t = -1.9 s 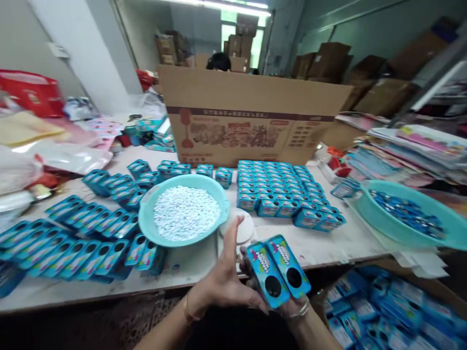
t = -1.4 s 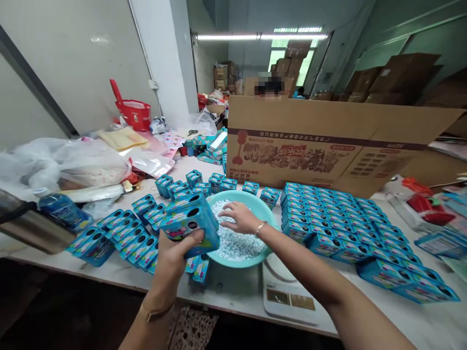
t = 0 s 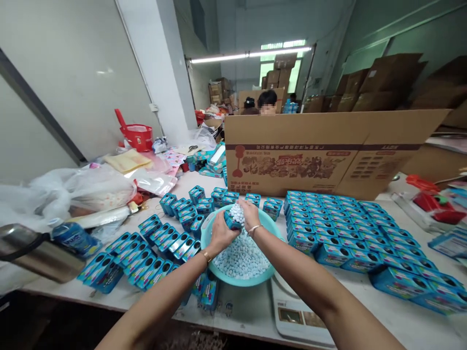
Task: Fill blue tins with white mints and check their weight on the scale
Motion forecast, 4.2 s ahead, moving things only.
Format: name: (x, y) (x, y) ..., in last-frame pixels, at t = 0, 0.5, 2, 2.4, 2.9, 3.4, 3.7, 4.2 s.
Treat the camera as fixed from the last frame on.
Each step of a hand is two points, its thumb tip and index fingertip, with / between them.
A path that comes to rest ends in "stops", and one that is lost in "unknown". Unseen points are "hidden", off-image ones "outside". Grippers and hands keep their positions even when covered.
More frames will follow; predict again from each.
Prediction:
pair of blue tins: (233, 220) (236, 217) (237, 239) (239, 219) (240, 219) (239, 221) (239, 223) (238, 227)
left hand: (238, 230)/(229, 211) (242, 230)/(234, 212) (227, 247)/(240, 233) (245, 231)/(235, 212) (244, 233)/(237, 214) (243, 235)/(239, 217) (245, 236)/(239, 216) (244, 239)/(238, 216)
right hand: (236, 198)/(236, 202) (243, 196)/(242, 203) (250, 226)/(247, 228) (243, 200)/(245, 202) (247, 198)/(242, 206) (249, 197)/(238, 207) (247, 193)/(237, 206) (251, 196)/(240, 207)

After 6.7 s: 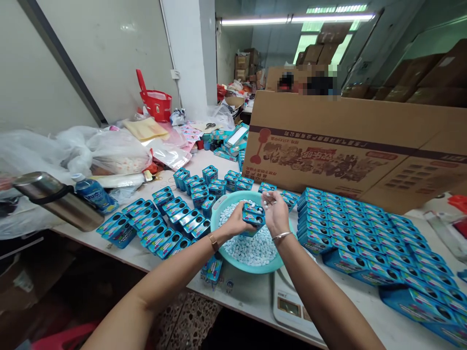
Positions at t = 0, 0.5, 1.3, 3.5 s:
pair of blue tins: (253, 216) (249, 220) (341, 268) (401, 331)
left hand: (256, 232)/(253, 206) (251, 235)/(248, 205) (357, 290)/(338, 244) outside
right hand: (272, 191)/(270, 194) (274, 204)/(259, 197) outside outside

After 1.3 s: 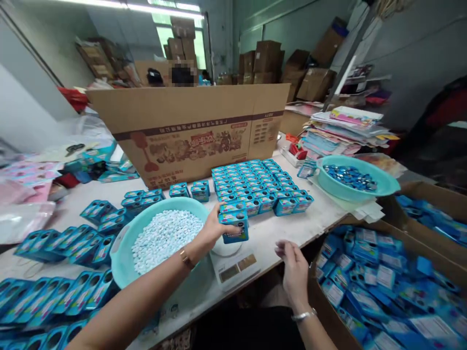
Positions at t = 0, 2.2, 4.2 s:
pair of blue tins: (233, 222) (282, 227) (282, 227)
pair of blue tins: hidden (382, 307) (174, 296)
left hand: (242, 231)/(230, 205) (334, 297)/(330, 289) (177, 322)/(148, 268)
right hand: (285, 243)/(279, 244) (378, 303)/(374, 295) (176, 260)/(172, 280)

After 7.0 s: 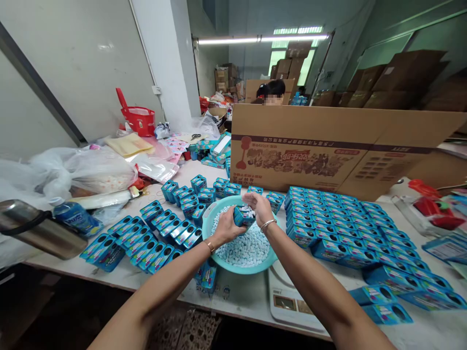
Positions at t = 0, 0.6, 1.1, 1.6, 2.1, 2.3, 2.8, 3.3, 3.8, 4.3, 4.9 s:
pair of blue tins: (244, 216) (232, 218) (238, 225) (236, 212) (237, 212) (241, 216) (243, 219) (241, 218) (241, 219) (244, 221) (259, 257)
left hand: (245, 228)/(239, 209) (231, 230)/(231, 212) (233, 235)/(233, 222) (241, 222)/(231, 203) (240, 225)/(233, 204) (240, 226)/(236, 206) (242, 228)/(238, 209) (241, 230)/(237, 211) (245, 229)/(239, 208) (243, 234)/(243, 210) (263, 279)/(258, 237)
right hand: (250, 192)/(246, 196) (252, 216)/(256, 216) unknown

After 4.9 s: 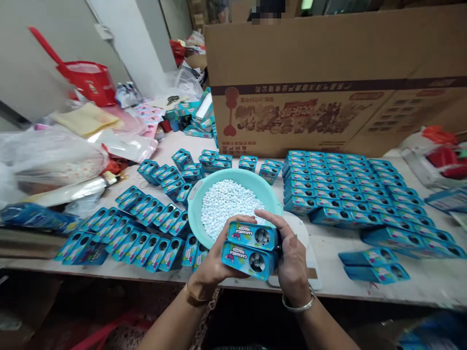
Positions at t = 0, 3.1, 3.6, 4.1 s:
left hand: (255, 277)/(250, 221) (346, 348)/(329, 315) outside/(353, 330) outside/(347, 329)
right hand: (287, 234)/(258, 215) outside unknown

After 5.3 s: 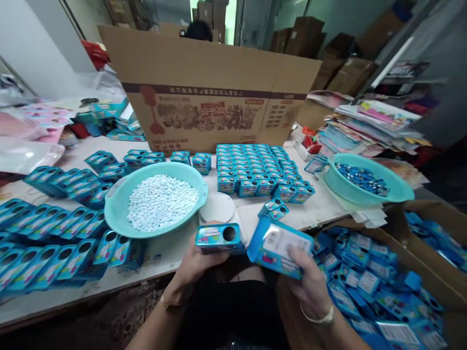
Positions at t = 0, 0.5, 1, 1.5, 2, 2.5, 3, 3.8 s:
blue tin: (219, 238) (180, 264) (160, 233) (75, 235) (94, 205) (157, 197) (160, 191) (152, 187)
blue tin: (281, 248) (207, 229) (186, 234) (47, 222) (87, 185) (154, 190) (154, 184) (145, 181)
left hand: (229, 256)/(225, 233) (182, 271)/(183, 258) (167, 247)/(151, 224) (78, 231)/(62, 223) (99, 198)/(87, 187) (157, 207)/(154, 194) (162, 195)/(151, 179) (157, 194)/(146, 177)
right hand: (281, 255)/(266, 237) (205, 237)/(210, 224) (175, 221)/(182, 216) (152, 222)/(145, 218) (164, 205)/(160, 204) (175, 174)/(175, 177) (164, 165)/(166, 169) (157, 166)/(158, 168)

